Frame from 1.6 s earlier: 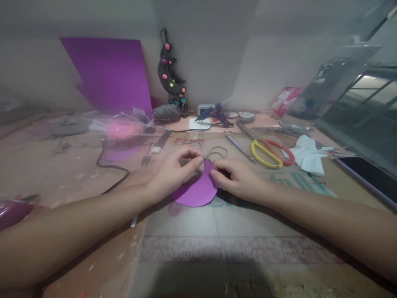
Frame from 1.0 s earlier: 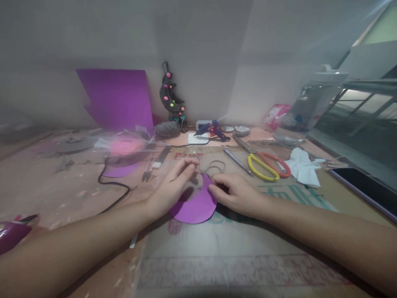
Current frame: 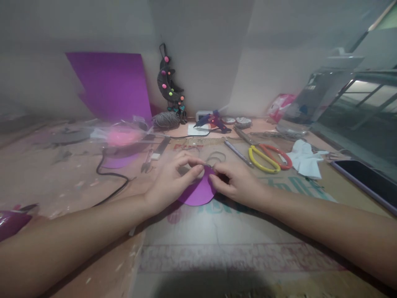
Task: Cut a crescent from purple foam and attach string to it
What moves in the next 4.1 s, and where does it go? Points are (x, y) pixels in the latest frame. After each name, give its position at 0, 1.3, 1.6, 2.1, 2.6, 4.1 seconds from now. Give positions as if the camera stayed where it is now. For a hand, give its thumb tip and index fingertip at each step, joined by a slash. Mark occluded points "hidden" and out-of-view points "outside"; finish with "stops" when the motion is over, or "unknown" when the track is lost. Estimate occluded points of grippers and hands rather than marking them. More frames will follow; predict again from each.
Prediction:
purple foam crescent: (200, 190) (203, 174) (214, 176) (219, 197) (222, 206) (221, 195)
piece of grey string: (215, 155) (215, 158) (202, 169) (206, 182) (208, 187) (213, 163)
left hand: (202, 166)/(204, 167) (202, 163)/(207, 163) (201, 158)/(202, 161) (207, 169)/(208, 173) (208, 176)/(212, 181) (208, 169)/(208, 173)
right hand: (211, 178)/(222, 185) (212, 180)/(212, 180) (224, 157)/(223, 154) (222, 158)/(222, 155) (216, 170)/(213, 168) (244, 127)/(247, 134)

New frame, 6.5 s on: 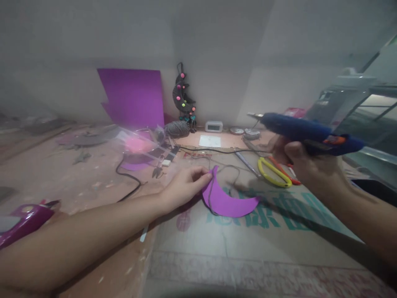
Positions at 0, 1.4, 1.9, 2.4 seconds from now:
purple foam crescent: (225, 204) (230, 222) stops
blue hot glue gun: (307, 134) hidden hidden (262, 165)
clear plastic bag with pink contents: (139, 144) (136, 128) (139, 132) (143, 137)
left hand: (215, 176)/(209, 185) (152, 147)/(149, 144) unknown

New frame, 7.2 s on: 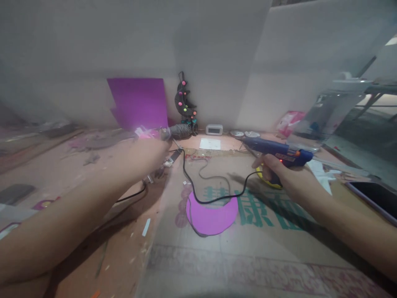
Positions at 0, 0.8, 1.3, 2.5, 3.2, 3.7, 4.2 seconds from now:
purple foam crescent: (212, 221) (217, 223) (216, 218) (226, 194) (226, 184) (226, 203) (224, 200)
piece of grey string: (214, 177) (214, 177) (214, 177) (208, 226) (206, 211) stops
blue hot glue gun: (279, 152) (352, 135) (334, 137) (275, 169) (282, 163) (269, 167) (258, 180)
left hand: (173, 156)/(168, 160) (212, 233)/(205, 203) (201, 225)/(203, 207) (206, 185)/(216, 187) (211, 166)/(214, 172) (215, 179)/(211, 190) (212, 175)/(209, 187)
right hand: (263, 153)/(257, 167) (314, 140)/(295, 155) (304, 140)/(288, 153) (255, 180)/(248, 180) (254, 170)/(256, 171) (253, 173)/(248, 177) (244, 184)/(244, 186)

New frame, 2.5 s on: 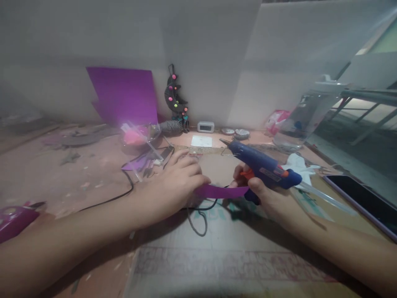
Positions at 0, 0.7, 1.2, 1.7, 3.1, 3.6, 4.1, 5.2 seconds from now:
purple foam crescent: (217, 192) (217, 181) (217, 201) (215, 198) (215, 198) (215, 198) (215, 198) (227, 233)
piece of grey string: (198, 225) (197, 210) (195, 209) (195, 211) (196, 211) (196, 211) (196, 211) hidden
blue hot glue gun: (264, 166) (270, 159) (257, 164) (246, 177) hidden (244, 176) (243, 176) (228, 120)
left hand: (197, 183)/(207, 185) (202, 164)/(205, 170) (206, 177)/(202, 189) (203, 173)/(200, 185) (203, 174)/(202, 185) (203, 174)/(202, 185) (203, 174)/(203, 185) (217, 197)/(207, 210)
right hand: (245, 177)/(238, 177) (244, 167)/(246, 168) (243, 170)/(238, 174) (234, 182)/(234, 183) unknown

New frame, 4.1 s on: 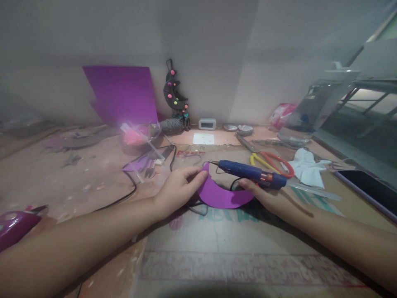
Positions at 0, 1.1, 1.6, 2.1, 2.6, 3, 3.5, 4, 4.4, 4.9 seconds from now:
purple foam crescent: (220, 198) (234, 235) (236, 242) (229, 212) (220, 183) (220, 184) (203, 151) (199, 185) (216, 204) (214, 209)
piece of grey string: (200, 212) hidden (223, 191) (214, 174) (205, 181) (210, 184) (198, 169) (220, 148) (219, 169) (214, 171)
blue hot glue gun: (251, 174) (231, 116) (215, 130) stops
left hand: (207, 173)/(207, 184) (223, 197)/(212, 211) (226, 201)/(212, 216) (217, 181)/(211, 182) (203, 165)/(205, 170) (212, 178)/(212, 167) (188, 153)/(191, 149) (191, 146)/(192, 149) (207, 171)/(201, 178) (206, 176)/(205, 176)
right hand: (234, 177)/(227, 180) (225, 123)/(227, 123) (216, 138)/(218, 136) (234, 142)/(233, 150) (224, 175)/(224, 179) (221, 174)/(225, 181) (214, 194)/(207, 168) (229, 159)/(231, 166) (231, 164)/(225, 150) (215, 177)/(220, 171)

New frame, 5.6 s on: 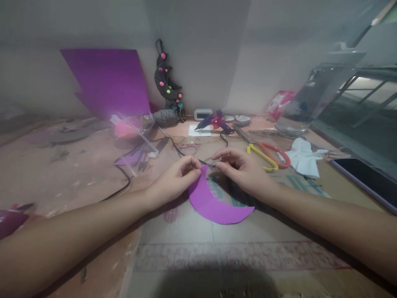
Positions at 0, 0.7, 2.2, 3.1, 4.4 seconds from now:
purple foam crescent: (212, 208) (211, 209) (217, 212) (239, 207) (234, 212)
left hand: (202, 171)/(200, 172) (203, 172)/(200, 173) (208, 174)/(203, 178) stops
right hand: (214, 163)/(211, 160) (216, 163)/(211, 161) (212, 168)/(210, 171) (209, 177)/(212, 182) (206, 182)/(207, 187)

